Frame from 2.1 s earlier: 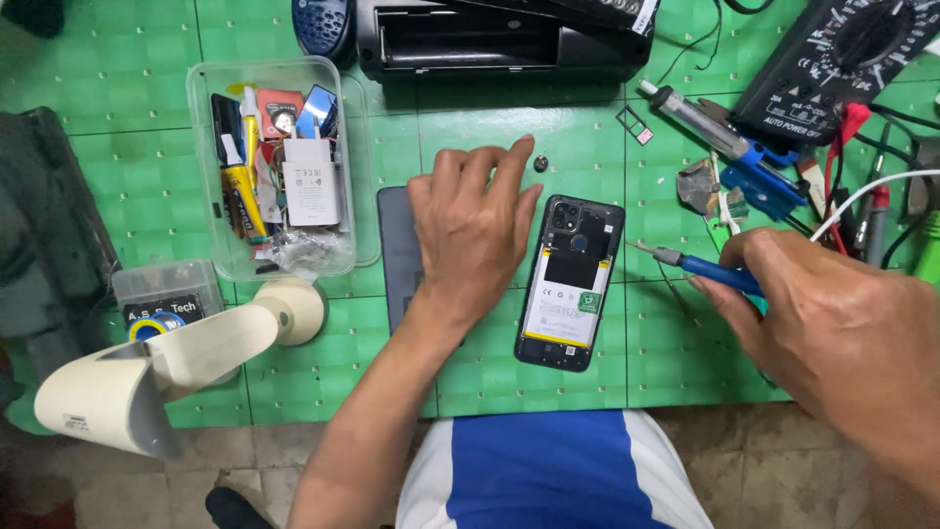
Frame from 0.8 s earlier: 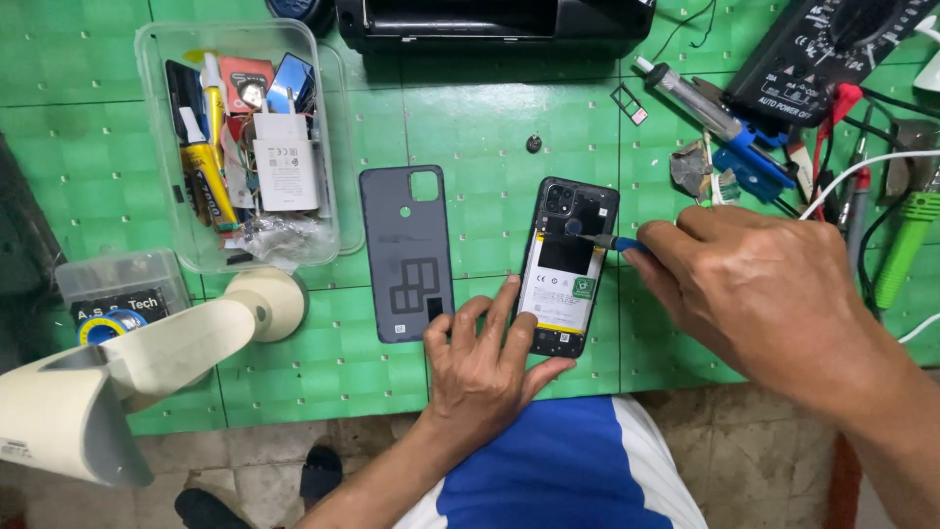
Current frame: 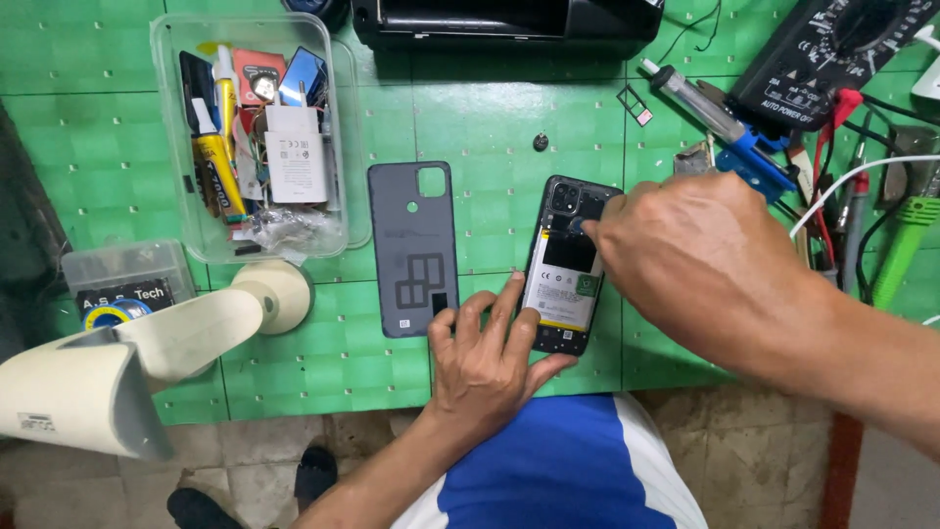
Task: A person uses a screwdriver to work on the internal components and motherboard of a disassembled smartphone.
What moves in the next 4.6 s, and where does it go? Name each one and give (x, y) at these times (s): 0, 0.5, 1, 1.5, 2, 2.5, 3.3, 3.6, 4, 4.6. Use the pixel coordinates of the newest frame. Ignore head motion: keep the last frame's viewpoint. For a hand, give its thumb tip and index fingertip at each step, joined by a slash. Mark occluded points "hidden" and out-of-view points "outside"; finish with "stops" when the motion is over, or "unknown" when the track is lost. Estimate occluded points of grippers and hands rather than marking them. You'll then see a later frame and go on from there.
blue-handled precision screwdriver: (585, 229) (596, 237) (602, 236) (608, 235) (613, 234) (614, 238) (627, 238) (628, 237) (652, 242) (656, 256)
left hand: (584, 354)/(525, 317) (583, 357)/(524, 318) (583, 357)/(523, 319) (584, 355)/(524, 321) (583, 356)/(524, 319) (583, 357)/(524, 320) (584, 357)/(526, 319) (585, 357)/(527, 317) (567, 335)/(525, 311) (570, 280)/(545, 265)
right hand: (603, 220)/(653, 268) (654, 221)/(657, 248) (594, 252)/(659, 242) (685, 223)/(656, 245) (603, 238)/(670, 266) (688, 222)/(665, 234) (612, 254)/(676, 255) (616, 247)/(679, 259) (653, 245)/(699, 244) (639, 258)/(686, 263)

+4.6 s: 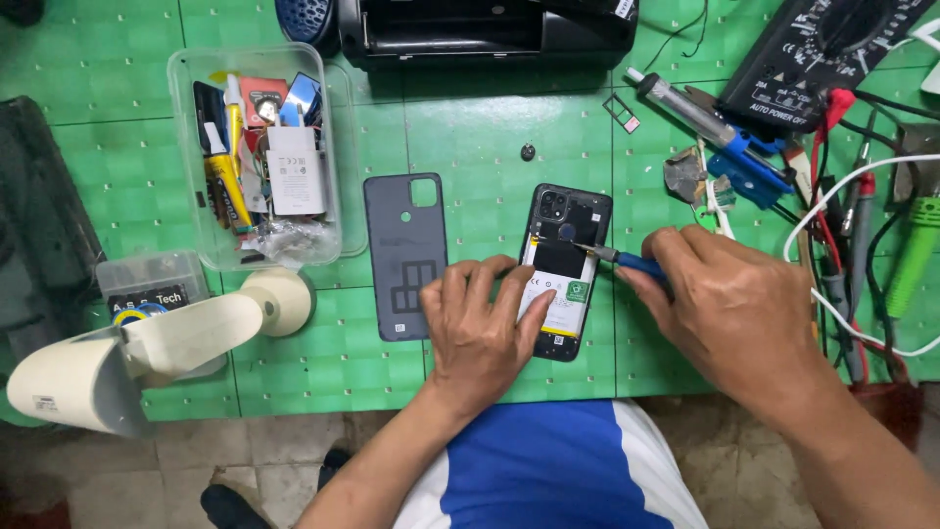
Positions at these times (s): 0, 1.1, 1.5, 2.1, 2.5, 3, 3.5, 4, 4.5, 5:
blue-handled precision screwdriver: (637, 263) (641, 264) (648, 262) (676, 263) (689, 273) (664, 263) (657, 260) (609, 249) stops
left hand: (553, 287)/(528, 273) (559, 273)/(533, 249) (551, 223)/(561, 235) (528, 151)/(521, 135) (542, 290)/(489, 229) (569, 368)/(503, 300) (563, 363)/(503, 299) stops
right hand: (622, 265)/(667, 271) (623, 268)/(672, 270) (626, 264)/(675, 267) (656, 275)/(701, 263) (683, 278)/(704, 271) (662, 275)/(684, 265) (654, 268)/(683, 260) (673, 247)/(666, 272) (668, 231)/(673, 257) (610, 248)/(688, 281)

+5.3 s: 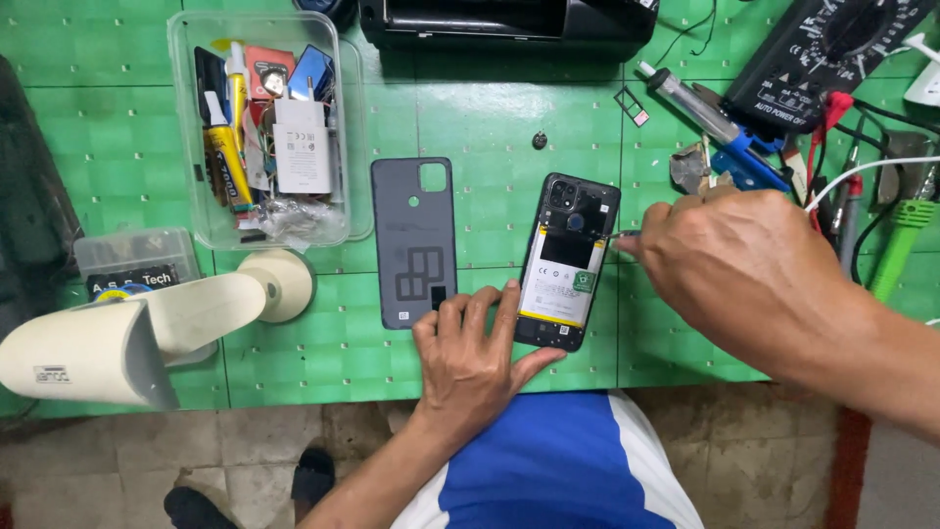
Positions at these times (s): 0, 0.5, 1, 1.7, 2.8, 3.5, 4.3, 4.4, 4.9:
blue-handled precision screwdriver: (629, 234) (625, 239) (626, 236) (637, 236) (691, 239) (723, 247) (673, 296) (673, 297) (671, 175)
left hand: (569, 353)/(511, 287) (569, 352)/(512, 288) (569, 352)/(511, 287) (569, 352)/(510, 285) (547, 161)/(540, 147) (524, 210)/(486, 138) (620, 310)/(533, 226) (607, 293)/(543, 213) (596, 387)/(506, 301)
right hand: (622, 242)/(694, 267) (699, 215)/(682, 250) (697, 220)/(693, 267) (692, 226)/(687, 238) (678, 259)/(717, 238) (718, 252)/(739, 245) (683, 277)/(659, 294) (684, 281)/(654, 294) (644, 173)/(677, 222)

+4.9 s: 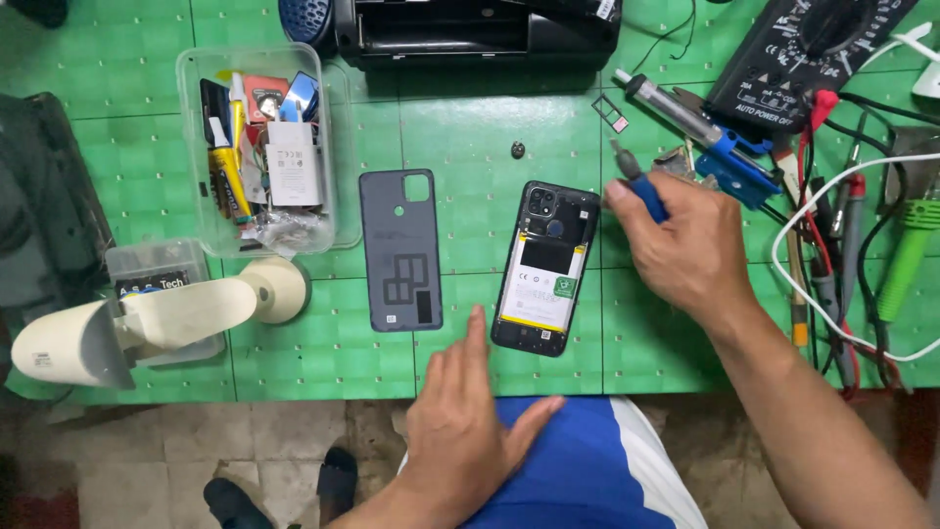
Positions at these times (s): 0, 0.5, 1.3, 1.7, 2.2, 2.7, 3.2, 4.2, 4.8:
blue-handled precision screwdriver: (640, 187) (600, 175) (638, 187) (657, 219) (666, 229) (657, 219) (562, 207) (542, 198) (508, 203)
opened smartphone with exposed battery: (545, 269) (549, 271) (553, 247) (558, 242) stops
left hand: (565, 397)/(473, 312) (483, 375)/(515, 350) (434, 326)/(454, 291) (429, 278)/(435, 243) (438, 261)/(439, 226) (528, 327)/(492, 272) (548, 330)/(519, 270) stops
right hand: (613, 185)/(650, 233) (582, 179)/(600, 198) (621, 187)/(636, 213) (639, 227)/(656, 244) (649, 236)/(666, 247) (669, 235)/(670, 209) (555, 214)/(567, 198) (544, 205)/(569, 197) (558, 186)/(558, 204)

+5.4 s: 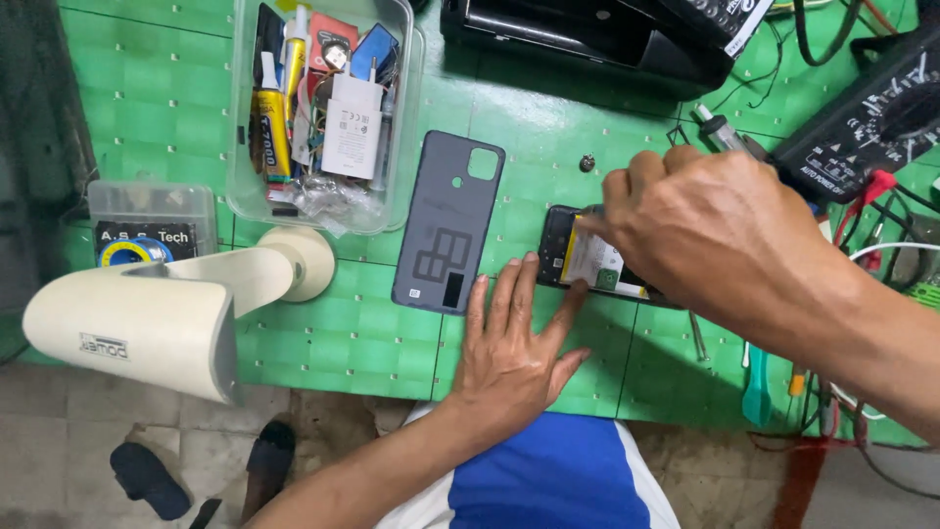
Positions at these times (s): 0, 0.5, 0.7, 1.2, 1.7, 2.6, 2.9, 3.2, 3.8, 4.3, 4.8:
blue-handled precision screwdriver: (596, 212) hidden hidden hidden hidden hidden hidden hidden (608, 212) (634, 195) (656, 173)
left hand: (590, 349)/(584, 284) (591, 348)/(585, 284) (591, 349)/(583, 285) (591, 349)/(587, 284) (592, 349)/(587, 282) (588, 348)/(586, 285) (592, 349)/(587, 284) (592, 348)/(587, 282) (594, 347)/(589, 283) (595, 350)/(589, 284) (575, 195)/(566, 164)
right hand: (584, 222)/(660, 222) (581, 210)/(664, 222) (659, 199)/(647, 216) (666, 205)/(642, 224) (670, 197)/(653, 223) (664, 201)/(659, 241) (660, 197)/(668, 247) (652, 211)/(659, 241) (664, 207)/(666, 238) (630, 201)/(691, 218) (649, 176)/(716, 188)

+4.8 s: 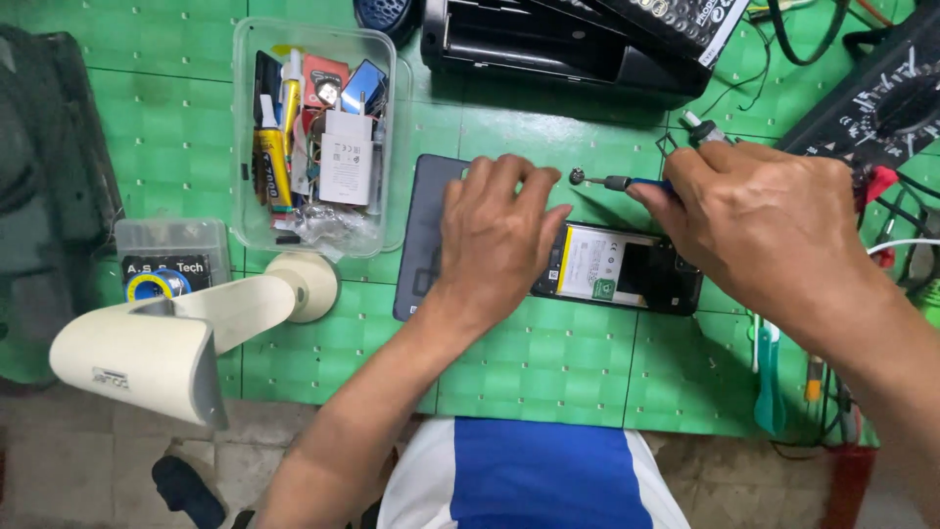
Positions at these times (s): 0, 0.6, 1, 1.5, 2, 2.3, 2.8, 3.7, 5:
blue-handled precision screwdriver: (643, 185) (659, 183) (659, 208) (594, 226) (583, 223) (579, 221) (574, 222) (564, 222) hidden
left hand: (565, 211)/(553, 182) (583, 180)/(582, 164) (537, 171)/(560, 133) (570, 318)/(521, 270) (558, 305)/(526, 271) (552, 297)/(532, 272) (558, 310)/(556, 299) (549, 311)/(558, 296) (563, 317)/(564, 295)
right hand: (637, 188)/(703, 197) (655, 185)/(724, 204) (661, 215)/(714, 217) (604, 233)/(654, 241) (594, 228)/(652, 240) (643, 233)/(638, 241) (607, 211)/(620, 247) (555, 235)/(617, 219) (552, 220)/(613, 233)

